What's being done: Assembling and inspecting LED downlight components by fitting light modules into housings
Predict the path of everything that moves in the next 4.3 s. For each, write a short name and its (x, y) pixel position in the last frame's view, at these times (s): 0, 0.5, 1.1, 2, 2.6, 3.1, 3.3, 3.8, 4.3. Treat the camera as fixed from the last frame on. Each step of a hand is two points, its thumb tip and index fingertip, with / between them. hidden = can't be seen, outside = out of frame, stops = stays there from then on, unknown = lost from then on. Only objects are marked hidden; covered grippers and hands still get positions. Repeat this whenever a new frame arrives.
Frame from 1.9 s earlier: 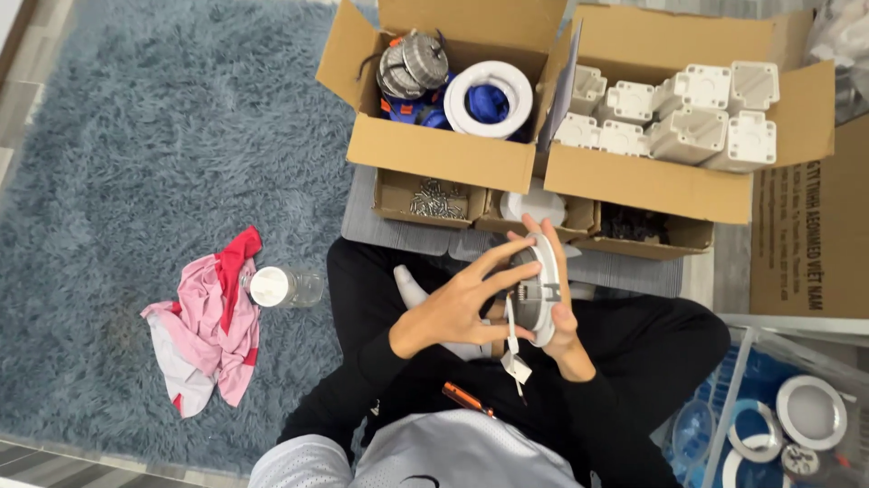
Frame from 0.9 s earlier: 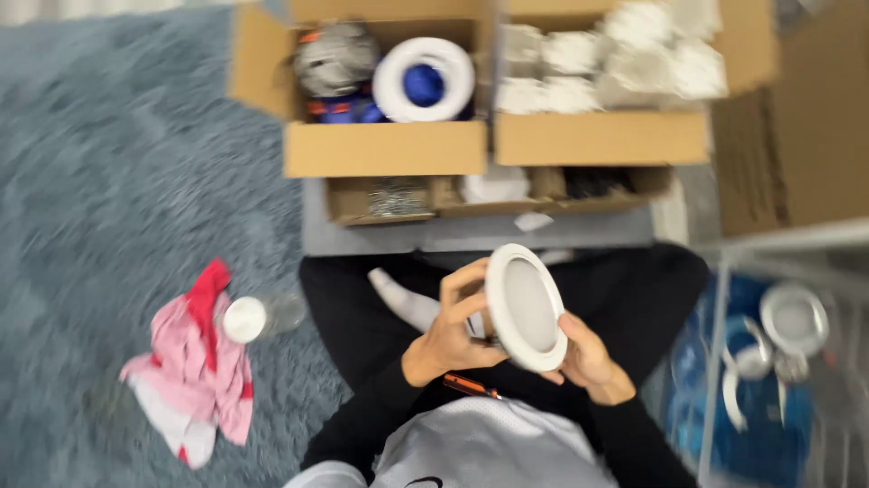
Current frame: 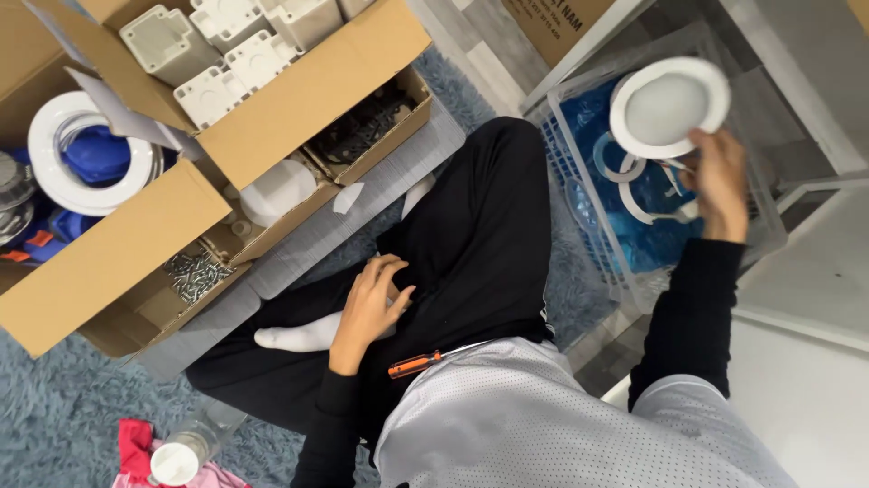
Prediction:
large white downlight with wire: (669, 107) (594, 124) (598, 125) (542, 185) stops
white trim ring: (91, 153) (91, 153) (91, 153) (38, 152) (118, 229) (123, 259) (121, 262) (123, 266) (134, 271)
white diffuser disc: (277, 191) (277, 191) (277, 191) (277, 191) hidden hidden hidden (266, 205) (321, 180)
left hand: (411, 289)/(406, 265) (410, 292)/(404, 270) (134, 252)/(129, 222) outside (134, 258)/(131, 257) (154, 286)/(159, 290) (155, 289)/(157, 292) (161, 289)/(158, 292) (187, 292)/(174, 297)
right hand: (694, 133)/(689, 128) (610, 136)/(609, 132) (625, 118)/(639, 119) (294, 256)/(268, 227) (185, 279)/(248, 242) (157, 278)/(231, 234) (175, 268)/(230, 215) (256, 214)/(237, 232) (299, 197)/(290, 204)

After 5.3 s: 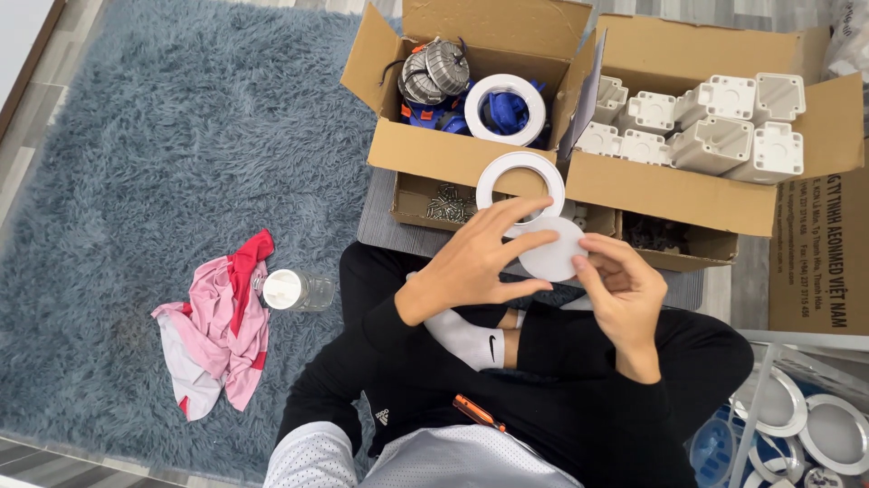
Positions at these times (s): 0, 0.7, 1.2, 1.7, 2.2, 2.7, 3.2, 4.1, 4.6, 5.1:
white diffuser disc: (551, 248) (528, 192) (520, 194) (521, 193) (522, 194) stops
left hand: (552, 284)/(561, 232) (530, 222)/(532, 185) (518, 218)/(526, 187) (511, 206)/(524, 188) (507, 208)/(519, 191) (500, 204)/(512, 190) (524, 213)/(518, 187) (528, 217)/(530, 181) (533, 218)/(534, 183) (537, 222)/(544, 182)
right hand: (578, 259)/(585, 243) (570, 248)/(576, 230) (562, 249)/(567, 229) (546, 234)/(558, 211) (538, 235)/(550, 215) (539, 235)/(550, 215) (540, 236)/(551, 216) (540, 234)/(550, 216) (537, 235)/(547, 217) (552, 216)/(565, 198)

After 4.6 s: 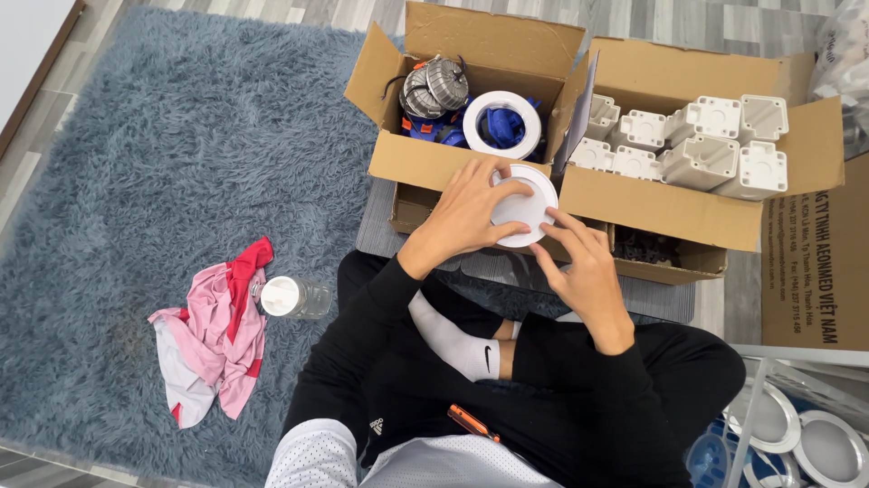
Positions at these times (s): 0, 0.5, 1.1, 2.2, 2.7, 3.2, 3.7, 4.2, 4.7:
gray finned LED module with orange clips: (447, 84) (447, 84) (447, 84) (447, 84) (450, 83) (466, 65) (553, 193) (548, 199) (535, 203)
left hand: (528, 229)/(529, 195) (532, 232)/(539, 193) (528, 239)/(515, 177) (530, 185)/(527, 153) (449, 112)/(458, 74) (487, 97)/(469, 50) (567, 238)/(560, 166) (544, 209)/(543, 170) (537, 216)/(537, 174)
right hand: (531, 245)/(541, 228) (547, 227)/(559, 210) (562, 226)/(572, 209) (551, 230)/(564, 213) (554, 243)/(565, 221) (561, 239)/(573, 218) (593, 211)/(594, 190) (578, 203)/(589, 192) (564, 205)/(566, 183)

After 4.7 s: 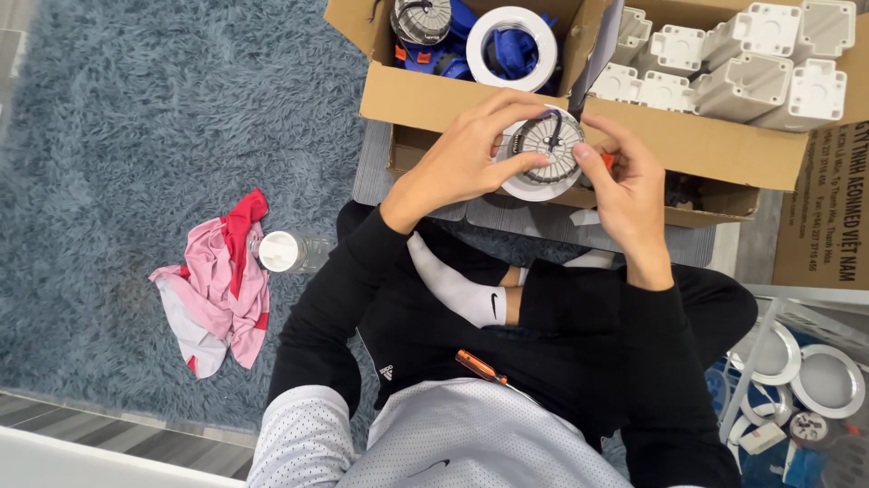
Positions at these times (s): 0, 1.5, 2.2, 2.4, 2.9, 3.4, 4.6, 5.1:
white trim ring: (536, 153) (537, 153) (543, 152) (542, 154) (552, 153) (576, 233) (562, 265) (557, 263)
gray finned LED module with orange clips: (547, 148) (539, 150) (542, 149) (541, 153) (547, 156) (556, 232) (539, 274) (535, 265)
left hand: (549, 162)/(550, 113) (541, 158)/(541, 118) (551, 188)/(572, 117) (539, 192)/(572, 129) (551, 194)/(576, 129) (569, 281)/(569, 197) (555, 297)/(557, 234) (550, 284)/(548, 232)
right hand: (579, 148)/(583, 122) (560, 145)/(563, 128) (560, 146)/(567, 127) (560, 146)/(566, 129) (579, 148)/(601, 119) (622, 263)/(613, 166) (572, 304)/(582, 209) (570, 285)/(570, 202)

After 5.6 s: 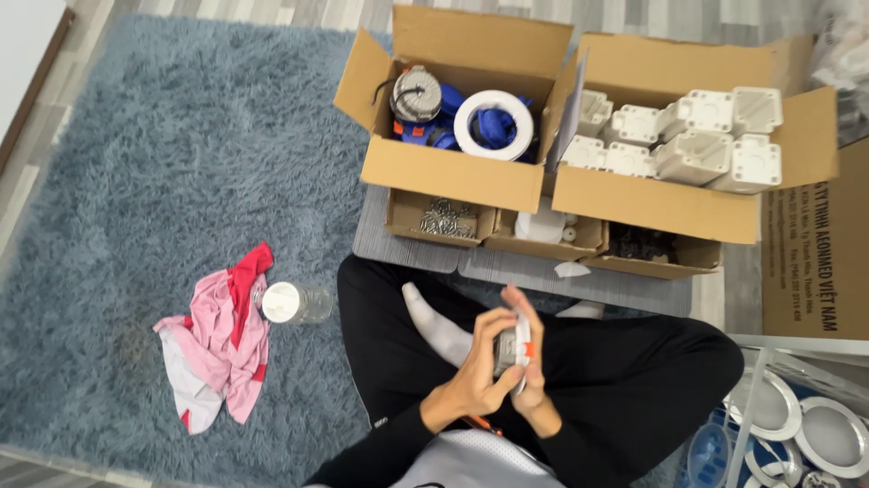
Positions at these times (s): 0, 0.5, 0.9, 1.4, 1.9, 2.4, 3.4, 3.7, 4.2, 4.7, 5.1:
white trim ring: (521, 350) (510, 339) (502, 322) (502, 324) (523, 357) (545, 357) (639, 356) (830, 411) (781, 412) (765, 409) (760, 408)
white diffuser disc: hidden hidden hidden hidden hidden hidden (639, 357) (827, 411) (781, 412) (765, 409) (760, 408)
gray finned LED module with orange clips: (506, 348) (499, 330) (493, 313) (495, 313) (510, 343) (526, 353) hidden hidden hidden hidden hidden
left hand: (520, 368)/(514, 323) (510, 332)/(510, 311) (502, 309)/(503, 297) (500, 310)/(506, 300) (512, 348)/(518, 324) (538, 375)/(538, 321) (547, 354)/(565, 325) (527, 351)/(533, 339) (527, 328)/(535, 313) (483, 132)/(475, 113) (470, 121)/(470, 97)
right hand: (536, 364)/(519, 301) (524, 319)/(509, 291) (513, 302)/(505, 284) (512, 304)/(509, 284) (530, 352)/(521, 295) (557, 381)/(543, 291) (675, 362)/(670, 350) outside (815, 427)/(810, 430) (780, 425)/(801, 445) (644, 323)/(637, 291)

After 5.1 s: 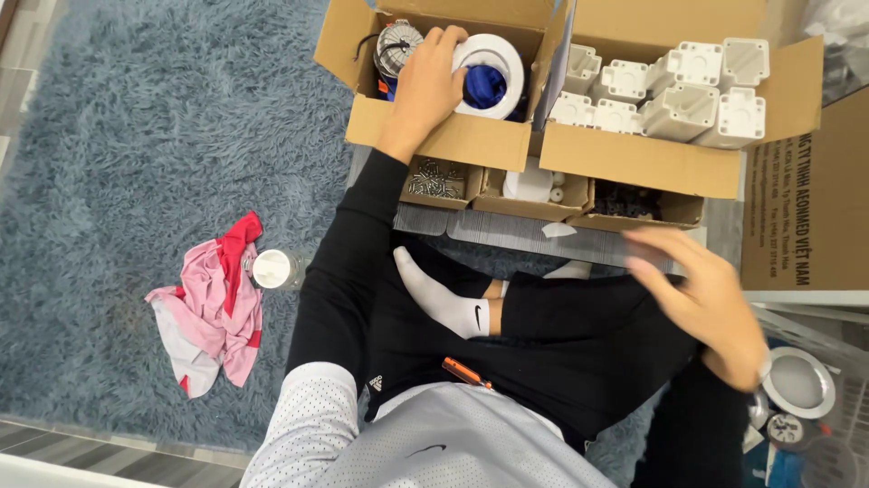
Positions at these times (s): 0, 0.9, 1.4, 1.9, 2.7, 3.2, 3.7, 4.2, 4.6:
white trim ring: (739, 353) (720, 341) stops
white diffuser disc: (739, 353) (720, 341) stops
white trim ring: (485, 73) (517, 146) (521, 149) (520, 148) (519, 149) (520, 147) (515, 158) stops
white diffuser disc: (528, 184) hidden hidden hidden hidden (548, 190) (594, 230) (574, 228) (547, 231)
left hand: (464, 71)/(463, 44) (502, 172)/(505, 171) (509, 177)/(509, 177) (510, 180)/(510, 179) (509, 181)/(507, 183) (511, 180)/(509, 179) (512, 197)/(506, 196) (519, 212)/(518, 198) (537, 259)/(559, 211)
right hand: (634, 267)/(628, 238) (496, 176)/(517, 185) (518, 196)/(520, 194) (494, 190)/(513, 187) (492, 185)/(509, 182) (550, 196)/(537, 184) (590, 237)/(597, 211) (570, 238)/(592, 198) (542, 244)/(583, 190)

